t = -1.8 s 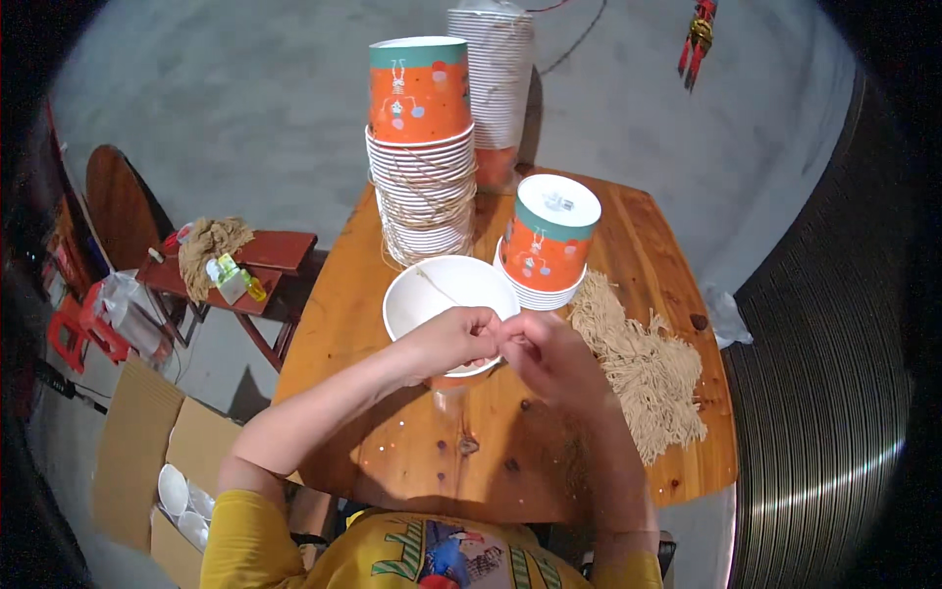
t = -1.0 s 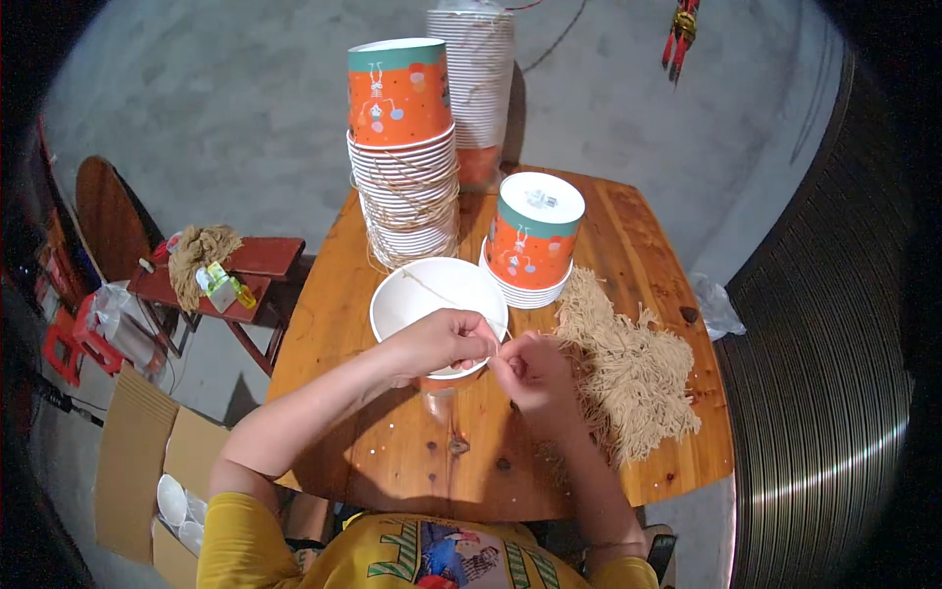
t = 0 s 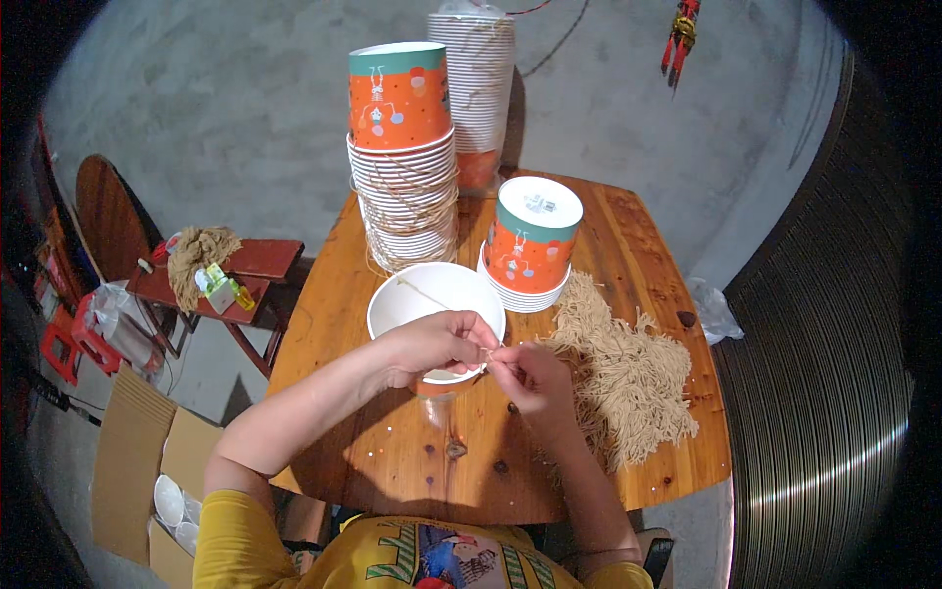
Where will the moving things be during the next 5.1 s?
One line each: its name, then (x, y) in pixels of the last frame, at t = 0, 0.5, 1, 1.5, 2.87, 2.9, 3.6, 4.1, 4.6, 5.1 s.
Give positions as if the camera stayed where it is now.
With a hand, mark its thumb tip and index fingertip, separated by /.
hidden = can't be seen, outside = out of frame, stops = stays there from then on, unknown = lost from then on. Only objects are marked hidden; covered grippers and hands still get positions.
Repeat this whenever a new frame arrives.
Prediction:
left hand: (487, 358)/(491, 347) (483, 363)/(489, 343) (474, 357)/(474, 347) (475, 352)/(472, 349) (485, 357)/(487, 337) (485, 357)/(487, 337) (491, 346)/(484, 344) stops
right hand: (494, 366)/(499, 362) (489, 360)/(498, 355) (488, 358)/(493, 359) (488, 361)/(495, 359) (502, 357)/(503, 348) (503, 356)/(503, 348) (507, 357)/(510, 352) (493, 366)/(501, 350) (503, 358)/(508, 356) (515, 369)/(518, 364)

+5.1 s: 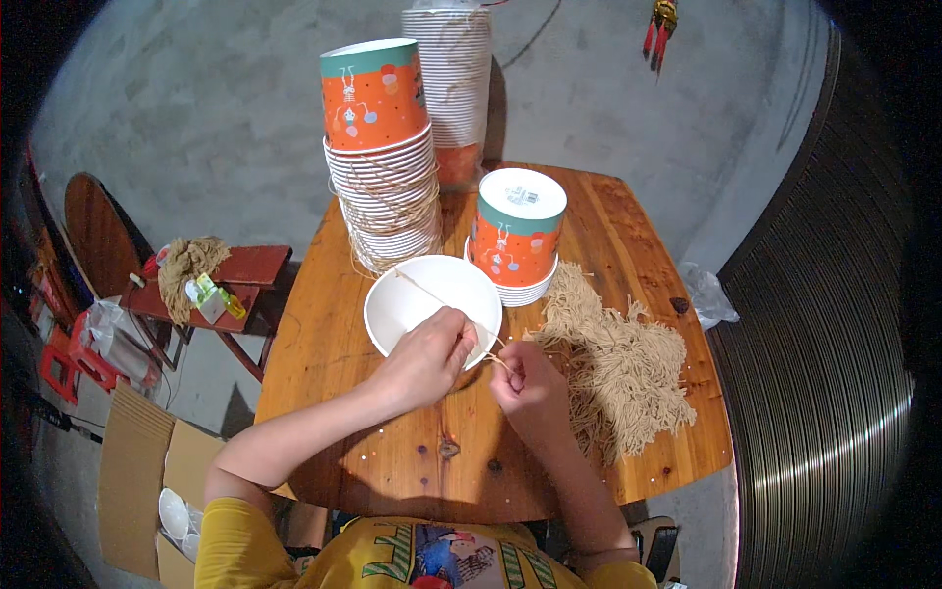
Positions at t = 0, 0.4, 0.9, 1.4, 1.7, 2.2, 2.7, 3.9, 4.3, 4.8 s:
orange and teal paper bucket: (437, 318) (442, 316) (448, 314) (441, 332) (452, 338) (462, 351) (407, 398) (375, 89) stops
orange and teal paper bucket: (517, 230) (517, 230) (517, 230) (517, 230) (517, 230) (517, 230) (517, 230) (508, 228) (516, 231) (534, 193)
piece of tan twine: (446, 305) (456, 304) (457, 306) (445, 317) (459, 324) (473, 339) hidden hidden hidden hidden
right hand: (503, 365)/(506, 360) (507, 365)/(507, 360) (505, 381)/(507, 369) (490, 370)/(483, 363) (481, 394)/(477, 372) (505, 395)/(490, 382) (499, 369)/(492, 370) (496, 197)/(511, 160) (510, 221)/(514, 207) (543, 172)/(547, 155)

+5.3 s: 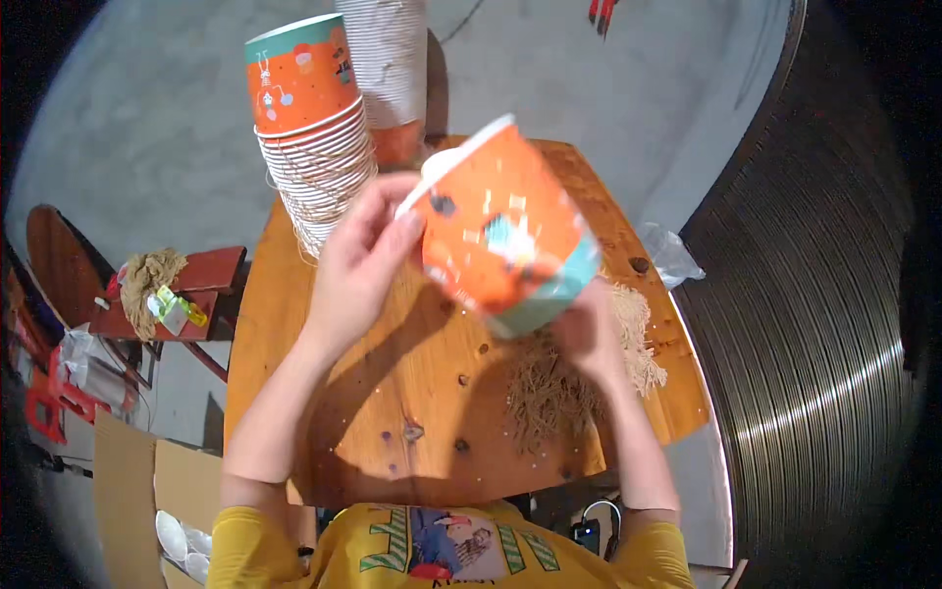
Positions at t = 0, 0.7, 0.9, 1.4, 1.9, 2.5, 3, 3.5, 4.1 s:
orange and teal paper bucket: (503, 228) (372, 313) (365, 310) (369, 317) (380, 318) stops
piece of tan twine: hidden (436, 340) (411, 349) (402, 338) (381, 327) (419, 347) (406, 327) (428, 330) (442, 335)
left hand: (415, 214)/(425, 184) (367, 341)/(383, 316) (356, 348)/(366, 327) (358, 345)/(360, 333) (383, 349)/(389, 334) (390, 351)/(396, 336) (397, 355)/(408, 328) (415, 347)/(428, 336) (420, 319)/(419, 330)
right hand: (556, 292)/(552, 298) (442, 343)/(439, 346) (418, 352)/(416, 354) (410, 341)/(407, 335) (411, 357)/(405, 355) (430, 352)/(430, 348) (424, 343)/(426, 346) (438, 338)/(442, 341) (462, 331)/(464, 330)

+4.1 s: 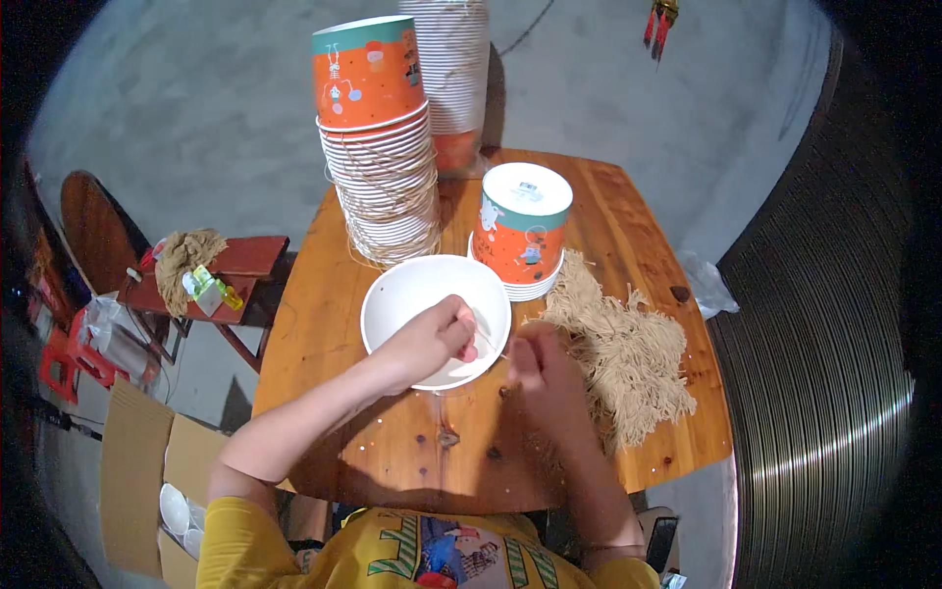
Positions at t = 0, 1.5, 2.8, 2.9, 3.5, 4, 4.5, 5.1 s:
piece of tan twine: (492, 345) hidden (506, 317) (508, 315) (500, 333) (507, 335) (507, 329) (508, 327)
left hand: (472, 327)/(469, 338) (497, 317)/(494, 327) (497, 323)/(499, 320) (498, 324)/(500, 321) (490, 334)/(500, 325) (493, 325)/(501, 330) (494, 329)/(502, 329) (497, 338)/(501, 339)
right hand: (512, 343)/(513, 342) (481, 352)/(479, 355) (505, 331)/(508, 337) (509, 330)/(512, 335) (493, 353)/(487, 354) (523, 322)/(520, 330) (511, 356)/(516, 353) (503, 350)/(512, 347)

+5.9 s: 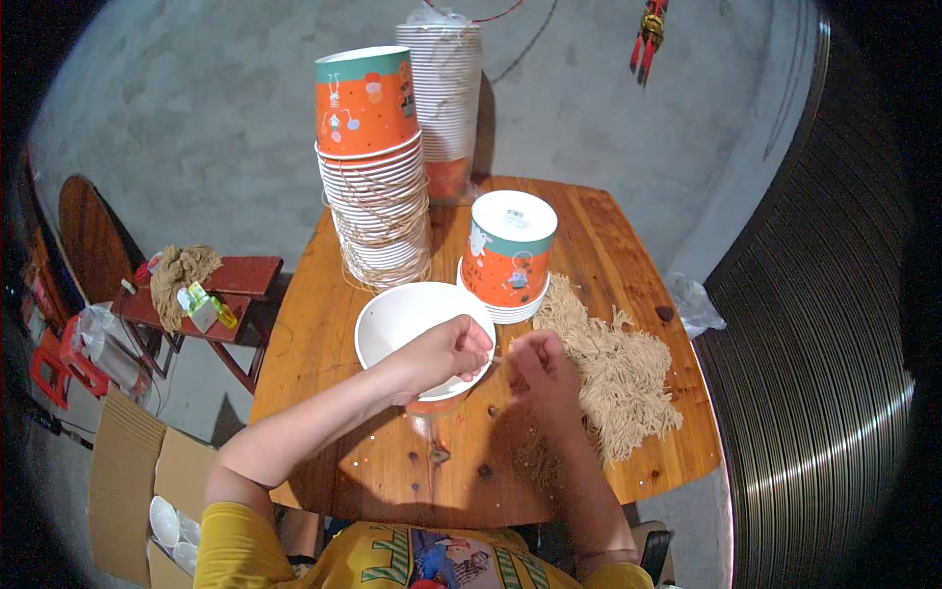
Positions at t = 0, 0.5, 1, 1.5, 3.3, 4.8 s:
piece of tan twine: (497, 356) (472, 339) (491, 353) (490, 353) (493, 354) (497, 357)
left hand: (481, 363)/(485, 349) (477, 353)/(482, 324) (478, 357)/(478, 344) (477, 352)/(472, 347) (485, 353)/(485, 330) (486, 348)/(478, 349)
right hand: (514, 350)/(513, 352) (492, 357)/(500, 350) (491, 355)/(496, 351) (491, 355)/(499, 354) (499, 356)/(503, 344) (500, 357)/(504, 350)

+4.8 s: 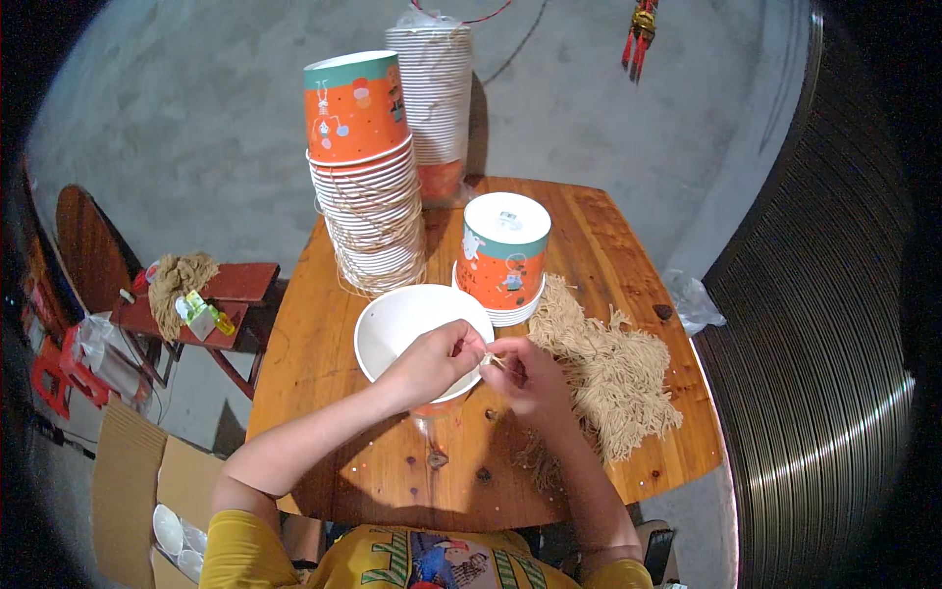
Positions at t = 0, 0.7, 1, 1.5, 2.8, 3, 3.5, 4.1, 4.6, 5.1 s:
orange and teal paper bucket: (424, 348) (421, 349) (428, 340) (422, 355) (406, 343) (382, 355) (370, 353) (367, 348) (355, 345) (355, 345)
piece of tan twine: (493, 361) (490, 378) (472, 385) (431, 378) (453, 315) (459, 316) (424, 350) (427, 347) (403, 334) (408, 323)
left hand: (481, 352)/(474, 353) (479, 398)/(455, 374) (419, 403)/(414, 389) (426, 386)/(413, 390) (334, 351)/(345, 341) (327, 334)/(330, 329) (409, 415)/(410, 389) (394, 389)/(405, 366) (379, 376)/(387, 351) (382, 374)/(392, 344)
right hand: (496, 361)/(499, 354) (521, 379)/(524, 369) (501, 381)/(502, 375) (434, 358)/(440, 355) (577, 309)/(569, 297) (604, 320)/(598, 312) (498, 369)/(496, 377) (436, 394)/(438, 389) (415, 376)/(416, 373) (414, 372)/(421, 370)

